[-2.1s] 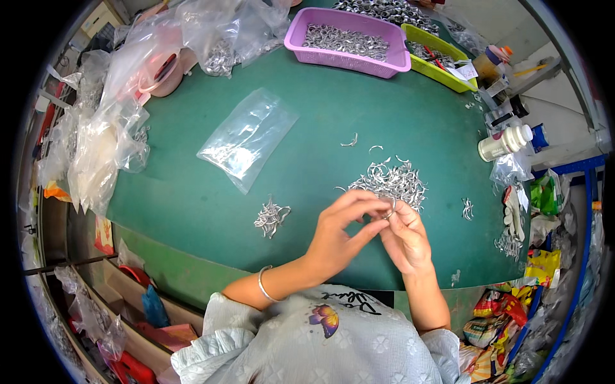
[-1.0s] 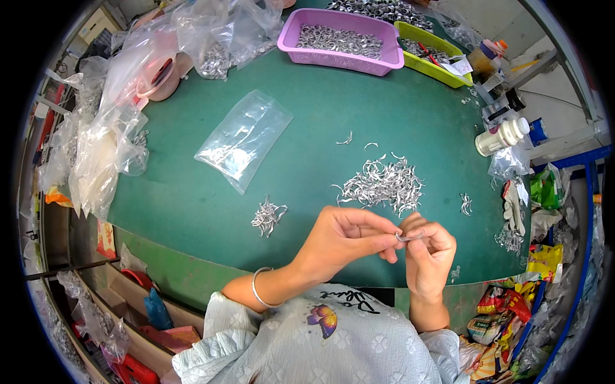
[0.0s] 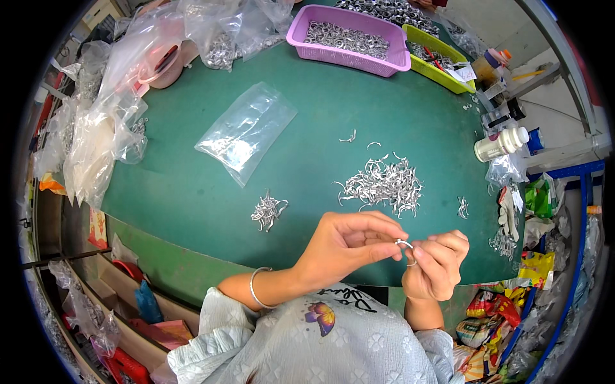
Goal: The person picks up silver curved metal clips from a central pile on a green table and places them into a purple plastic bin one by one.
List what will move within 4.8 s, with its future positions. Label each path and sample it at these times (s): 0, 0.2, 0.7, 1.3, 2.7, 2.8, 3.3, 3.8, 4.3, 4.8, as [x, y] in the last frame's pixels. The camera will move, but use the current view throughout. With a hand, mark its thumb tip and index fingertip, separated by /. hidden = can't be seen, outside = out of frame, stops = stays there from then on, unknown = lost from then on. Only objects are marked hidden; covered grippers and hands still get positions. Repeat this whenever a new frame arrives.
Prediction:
silver curved metal clip: [405, 243] [404, 246] [291, 213] [290, 211] [290, 211] [290, 211] [290, 211] hidden hidden hidden
silver curved metal clip: [374, 143] [374, 143] [374, 143] [380, 181] [396, 233] [395, 234] [370, 220] [287, 207] stops
silver curved metal clip: [355, 135] [355, 135] [355, 135] [355, 135] [355, 135] [355, 135] [355, 135] [356, 137] [365, 200] [406, 240]
left hand: [392, 250]/[404, 235] [392, 253]/[404, 239] [289, 216]/[290, 208] [357, 220]/[358, 194] [378, 237]/[388, 222] [377, 238]/[387, 224] [354, 218]/[360, 207] [288, 212]/[288, 202] [359, 212]/[362, 196] [384, 235]/[390, 225]
right hand: [398, 250]/[413, 246] [399, 253]/[412, 250] [388, 160]/[386, 151] [387, 181]/[384, 172] [398, 241]/[405, 237] [396, 244]/[402, 241] [374, 238]/[377, 229] [361, 143]/[359, 136] [370, 209]/[373, 201] [396, 242]/[401, 229]

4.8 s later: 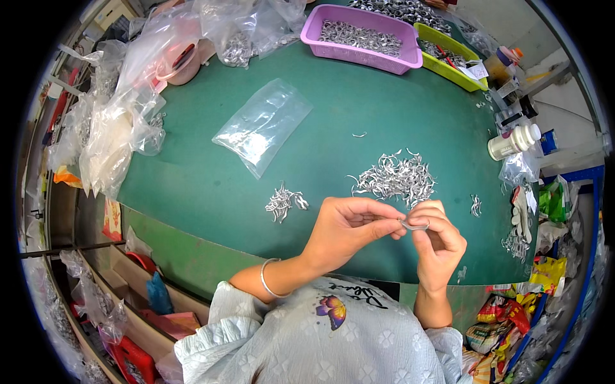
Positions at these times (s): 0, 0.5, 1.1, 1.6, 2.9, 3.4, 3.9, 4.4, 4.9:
silver curved metal clip: [413, 227] [412, 235] [426, 244] [450, 260] [444, 277] [445, 277] [475, 216] hidden hidden
left hand: [393, 224]/[399, 215] [395, 232]/[399, 226] [408, 242]/[415, 234] [432, 254]/[442, 248] [427, 275]/[443, 266] [428, 271]/[441, 262] [367, 217]/[366, 200] [371, 212]/[378, 187] [394, 217]/[401, 192]
right hand: [405, 233]/[411, 220] [419, 235]/[412, 235] [430, 244]/[425, 242] [455, 261]/[449, 259] [436, 280]/[443, 281] [443, 269]/[445, 277] [474, 217]/[480, 218] [433, 167]/[435, 166] [438, 185]/[441, 187]

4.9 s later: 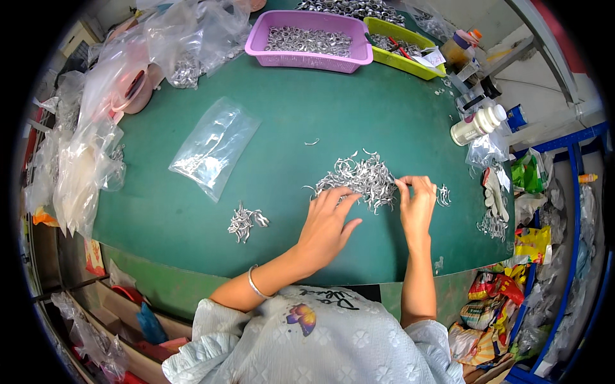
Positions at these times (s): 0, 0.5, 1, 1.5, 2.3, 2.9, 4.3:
silver curved metal clip: [396, 182] [381, 233] [382, 255] [383, 262] [336, 232] [263, 223] [263, 223]
silver curved metal clip: hidden hidden hidden hidden hidden [375, 169] [375, 236]
left hand: [355, 222]/[359, 196] [368, 229]/[373, 223] [372, 247]/[378, 245] [370, 253]/[381, 246] [326, 229]/[329, 221] [266, 226]/[263, 213] [358, 248]/[359, 238]
right hand: [398, 181]/[402, 183] [392, 227]/[397, 223] [392, 253]/[396, 247] [390, 256]/[400, 252] [378, 229]/[383, 223] [380, 170]/[378, 167] [375, 236]/[380, 220]

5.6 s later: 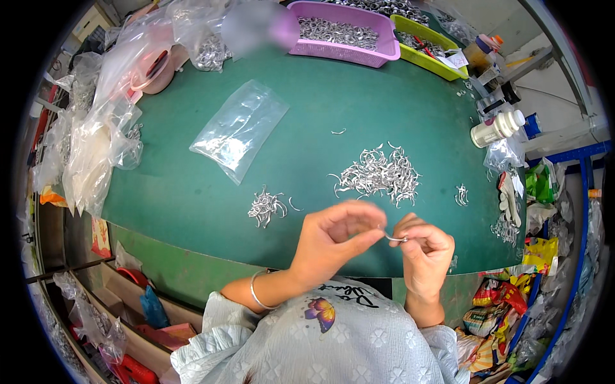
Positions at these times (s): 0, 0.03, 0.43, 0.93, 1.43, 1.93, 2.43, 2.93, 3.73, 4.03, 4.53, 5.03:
silver curved metal clip: [394, 239] [393, 238] [390, 229] [393, 235] [396, 244] [378, 227] [288, 207] [293, 204] stops
silver curved metal clip: hidden hidden hidden hidden hidden hidden [398, 163] [392, 196] [398, 232] [398, 237] [399, 242] [453, 201]
left hand: [378, 235]/[379, 215] [378, 232]/[379, 211] [384, 240]/[385, 229] [383, 239]/[391, 228] [378, 246]/[387, 238] [358, 228]/[362, 223] [279, 215]/[276, 204] [353, 214]/[357, 191] [379, 233]/[384, 226] [380, 235]/[385, 230] [380, 239]/[386, 233] [363, 223]/[367, 206]
right hand: [397, 245]/[399, 236] [393, 245]/[398, 236] [390, 244]/[401, 229] [398, 238]/[402, 234] [398, 246]/[407, 239] [386, 232]/[390, 224] [398, 163]/[402, 164] [394, 190]/[393, 187] [407, 231]/[409, 226] [411, 232]/[409, 229] [413, 239]/[410, 235] [458, 204]/[456, 203]

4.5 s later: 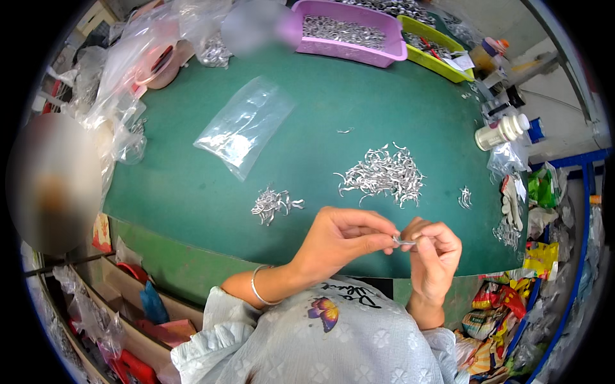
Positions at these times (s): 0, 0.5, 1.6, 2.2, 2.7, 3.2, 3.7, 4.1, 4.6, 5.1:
silver curved metal clip: [405, 242] [456, 201] hidden hidden hidden hidden hidden hidden hidden hidden
silver curved metal clip: hidden hidden [401, 145] [417, 213] [421, 234] [423, 241] [417, 250] [414, 247] [290, 201] hidden
silver curved metal clip: hidden hidden hidden hidden hidden hidden hidden hidden [419, 168] [405, 193]
left hand: [386, 238]/[392, 233] [368, 223]/[372, 205] [350, 154]/[352, 148] [398, 217]/[402, 209] [400, 238]/[404, 230] [404, 249]/[410, 239] [400, 253]/[412, 240] [399, 247]/[406, 239] [288, 208]/[287, 199] [355, 214]/[363, 195]
right hand: [419, 239]/[415, 236] [461, 205]/[460, 204] [399, 146]/[402, 143] [427, 211]/[421, 208] [431, 236]/[420, 232] [425, 244]/[424, 238] [419, 252]/[427, 250] [416, 248]/[421, 248] [421, 169]/[423, 165] [407, 192]/[401, 191]

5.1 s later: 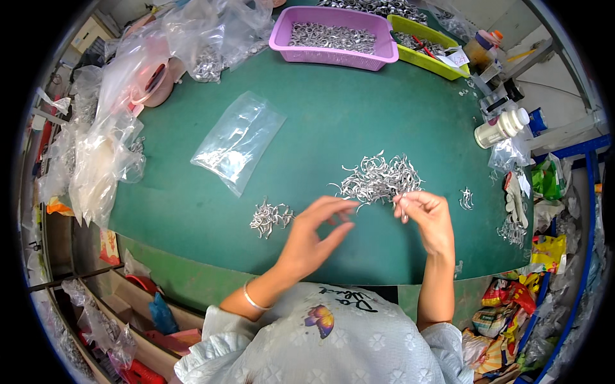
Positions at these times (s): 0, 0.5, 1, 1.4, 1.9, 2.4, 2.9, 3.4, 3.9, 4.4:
silver curved metal clip: [401, 202] [398, 240] [400, 245] [404, 248] [407, 249] [400, 258] [385, 239] [389, 237] [403, 229] [399, 220]
left hand: [349, 226]/[356, 207] [380, 231]/[388, 224] [382, 243]/[389, 233] [383, 248]/[391, 237] [383, 255]/[391, 242] [381, 254]/[392, 244] [372, 238]/[377, 229] [381, 233]/[386, 227] [389, 227]/[397, 220] [387, 218]/[393, 210]
right hand: [402, 200]/[397, 199] [403, 230]/[389, 230] [405, 249]/[412, 242] [407, 250]/[414, 242] unknown

